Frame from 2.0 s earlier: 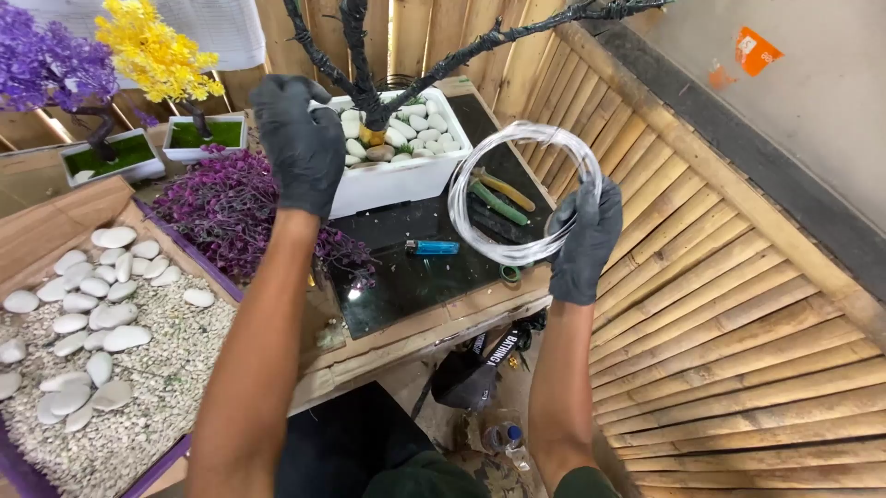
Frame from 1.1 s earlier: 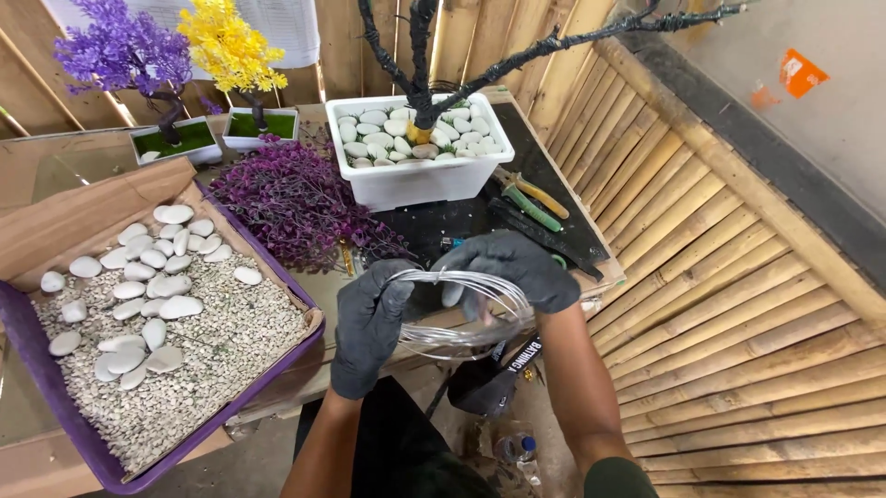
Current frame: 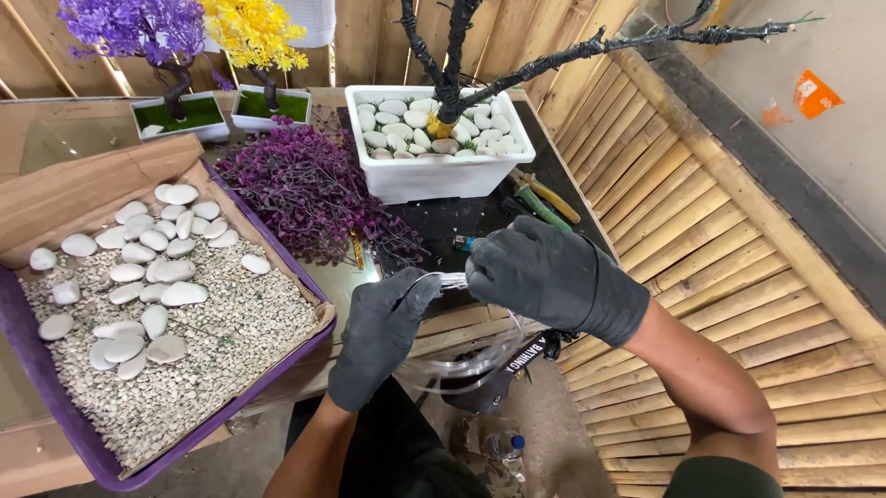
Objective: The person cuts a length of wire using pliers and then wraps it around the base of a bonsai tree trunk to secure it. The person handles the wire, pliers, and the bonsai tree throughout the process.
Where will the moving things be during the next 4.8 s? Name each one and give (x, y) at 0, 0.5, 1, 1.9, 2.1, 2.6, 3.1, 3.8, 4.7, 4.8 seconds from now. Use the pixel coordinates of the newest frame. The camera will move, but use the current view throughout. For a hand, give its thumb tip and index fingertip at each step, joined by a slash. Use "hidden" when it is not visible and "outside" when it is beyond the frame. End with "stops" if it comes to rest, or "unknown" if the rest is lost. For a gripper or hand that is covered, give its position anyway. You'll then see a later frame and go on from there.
coil of silver wire: (457, 336) (450, 291) (459, 283) (473, 364) (465, 364) (477, 374) (485, 392) (475, 408) (482, 426) (479, 429)
left hand: (439, 284)/(442, 285) (437, 262)/(424, 255) (411, 262)/(421, 264) (433, 301)/(442, 296) (439, 308)/(447, 304) (428, 303)/(437, 327) (439, 317)/(438, 348) (449, 333)/(426, 363) (449, 346)/(431, 376) (452, 347)/(434, 381)
right hand: (477, 278)/(477, 276) (467, 285)/(454, 268) (484, 277)/(484, 261) (451, 266)/(442, 256) (463, 267)/(462, 250) (487, 264)/(465, 230) (483, 279)/(463, 269) (495, 261)/(479, 290) (456, 297)/(451, 298) (453, 297)/(449, 299)

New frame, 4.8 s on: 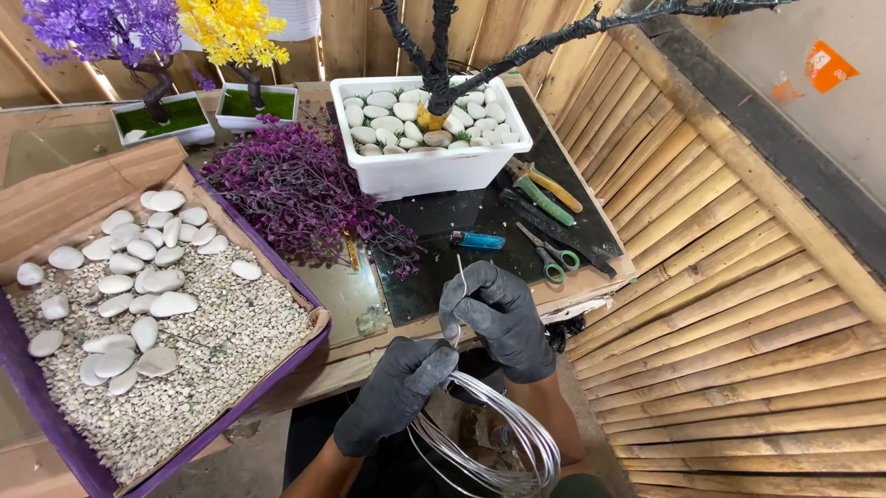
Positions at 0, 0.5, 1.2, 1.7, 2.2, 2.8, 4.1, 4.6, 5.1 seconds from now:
coil of silver wire: (485, 434) (479, 432) (476, 435) (476, 419) (472, 414) (471, 403) (475, 398) (475, 394) (473, 384)
pliers with green and yellow handles: (541, 188) (541, 188) (541, 188) (541, 188) (541, 188) (534, 180) (508, 326) (494, 324) (485, 323)
left hand: (453, 351)/(437, 386) (453, 358)/(435, 389) (441, 347)/(441, 381) (435, 332)/(432, 370) (427, 331)/(424, 365) (427, 327)/(424, 361) (443, 314)/(444, 354) (435, 313)/(441, 351) (437, 311)/(445, 343)
right hand: (451, 301)/(447, 304) (459, 295)/(451, 312) (470, 296)/(447, 288) (449, 302)/(443, 287) (479, 252)/(468, 251) (541, 181)/(546, 195) (527, 359)/(531, 332) (512, 352)/(518, 332) (500, 349)/(508, 330)

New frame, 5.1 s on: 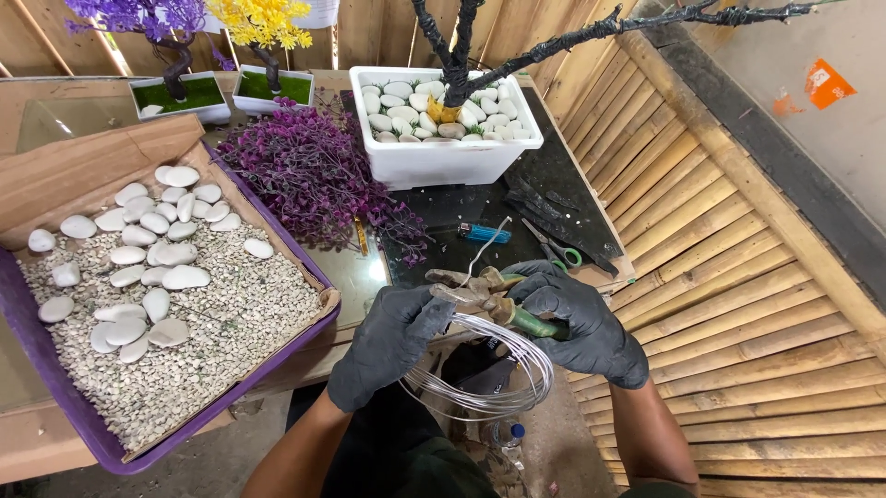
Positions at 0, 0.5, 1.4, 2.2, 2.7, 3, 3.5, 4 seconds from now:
coil of silver wire: (478, 367) (480, 373) (492, 398) (487, 364) (476, 321) (474, 321) (474, 273) (522, 220)
short piece of silver wire: hidden hidden hidden hidden hidden (477, 204) (532, 175) (635, 150)
pliers with green and yellow handles: (498, 302) (500, 311) (509, 333) (505, 311) (498, 252) (500, 257) (531, 229) (608, 211)
left hand: (446, 294)/(451, 326) (448, 305)/(453, 326) (449, 346)/(440, 358) (453, 316)/(457, 320) (466, 261)/(466, 270) (457, 260)/(460, 276) (439, 223)/(443, 244) (491, 183)/(500, 195)
right hand: (506, 333)/(515, 315) (516, 332)/(524, 327) (528, 363)/(529, 337) (506, 329)/(505, 276) (496, 273)/(497, 238) (494, 291)/(487, 270) (525, 257)/(531, 230) (581, 227)/(604, 209)

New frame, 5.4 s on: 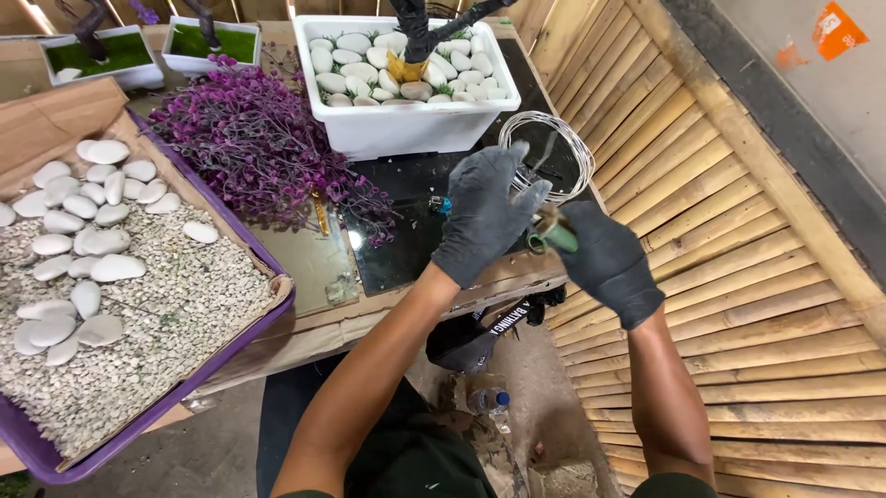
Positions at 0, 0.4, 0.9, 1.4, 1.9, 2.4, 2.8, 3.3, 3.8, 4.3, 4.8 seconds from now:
short piece of silver wire: hidden (419, 129) (383, 183) (379, 218) (369, 237) (390, 226) (437, 214) (440, 104) (438, 59) hidden hidden
pliers with green and yellow handles: (554, 230) (515, 208) (498, 190) (484, 203) (483, 196) (471, 200) (480, 201) stops
blue lighter: (442, 205) (442, 205) (442, 205) (454, 210) (432, 223) stops
left hand: (544, 184)/(526, 139) (467, 149)/(468, 145) (405, 199)/(421, 205) (391, 237)/(402, 235) (385, 255)/(386, 233) (399, 259)/(395, 233) (424, 246)/(413, 230) (412, 125)/(405, 121) (420, 84)/(400, 66) (417, 64)/(400, 72) (415, 65)/(418, 57)
right hand: (549, 239)/(555, 211) (521, 228)/(526, 202) (504, 198)/(509, 173) (486, 220)/(486, 181) (465, 212)/(484, 177) (451, 209)/(448, 187) (452, 195)/(451, 193) (493, 87)/(480, 83) (435, 63)/(428, 48) (431, 56)/(434, 53) (434, 49)/(451, 63)

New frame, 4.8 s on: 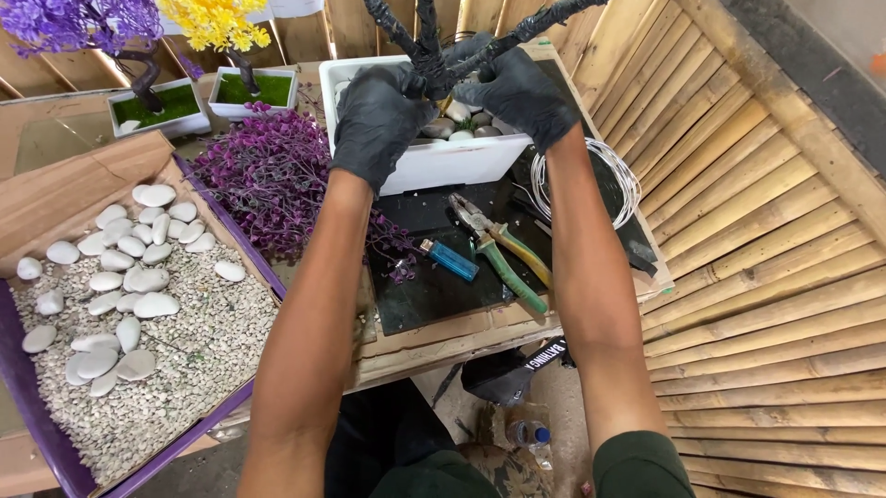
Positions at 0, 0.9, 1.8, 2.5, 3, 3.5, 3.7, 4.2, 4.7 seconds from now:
left hand: (433, 104)/(436, 97) (430, 108)/(438, 84) (443, 102)/(434, 76) (447, 100)/(443, 83) (437, 103)/(439, 85) (433, 100)/(439, 83) (427, 98)/(438, 86) (408, 93)/(429, 52) (409, 99)/(432, 66)
right hand: (454, 86)/(472, 100) (481, 84)/(486, 86) (467, 62)/(454, 51) (457, 79)/(448, 65) (456, 63)/(442, 69) (439, 61)/(430, 65) (439, 61)/(432, 64) (444, 66)/(429, 60) (436, 65)/(421, 46)

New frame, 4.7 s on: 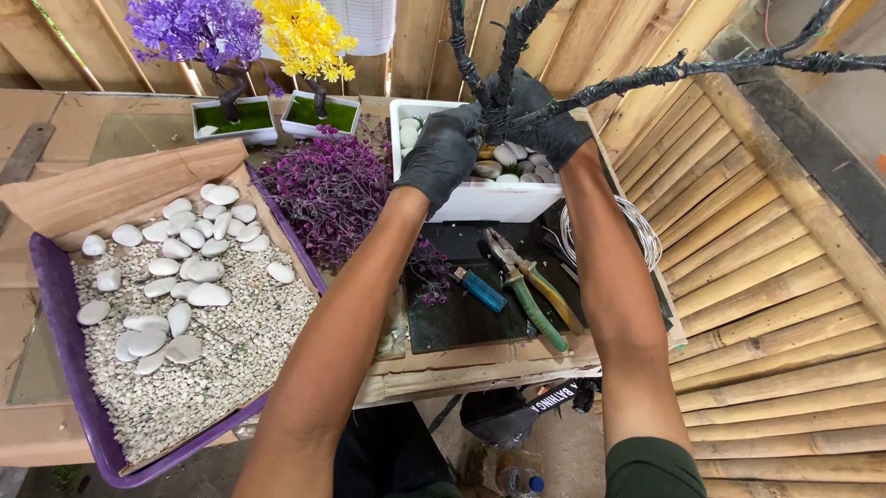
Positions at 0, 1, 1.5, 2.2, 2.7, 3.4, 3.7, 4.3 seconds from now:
left hand: (467, 139)/(490, 114) (478, 133)/(475, 135) (473, 140)/(473, 141) (484, 124)/(476, 126) (473, 138)/(457, 141) (487, 133)/(461, 138) (484, 135)/(461, 136) (488, 147)/(468, 139)
right hand: (491, 112)/(480, 95) (507, 163)/(516, 145) (476, 156)/(487, 137) (491, 155)/(501, 134) (496, 156)/(504, 135) (497, 151)/(504, 142) (490, 154)/(521, 156) (489, 156)/(492, 145)

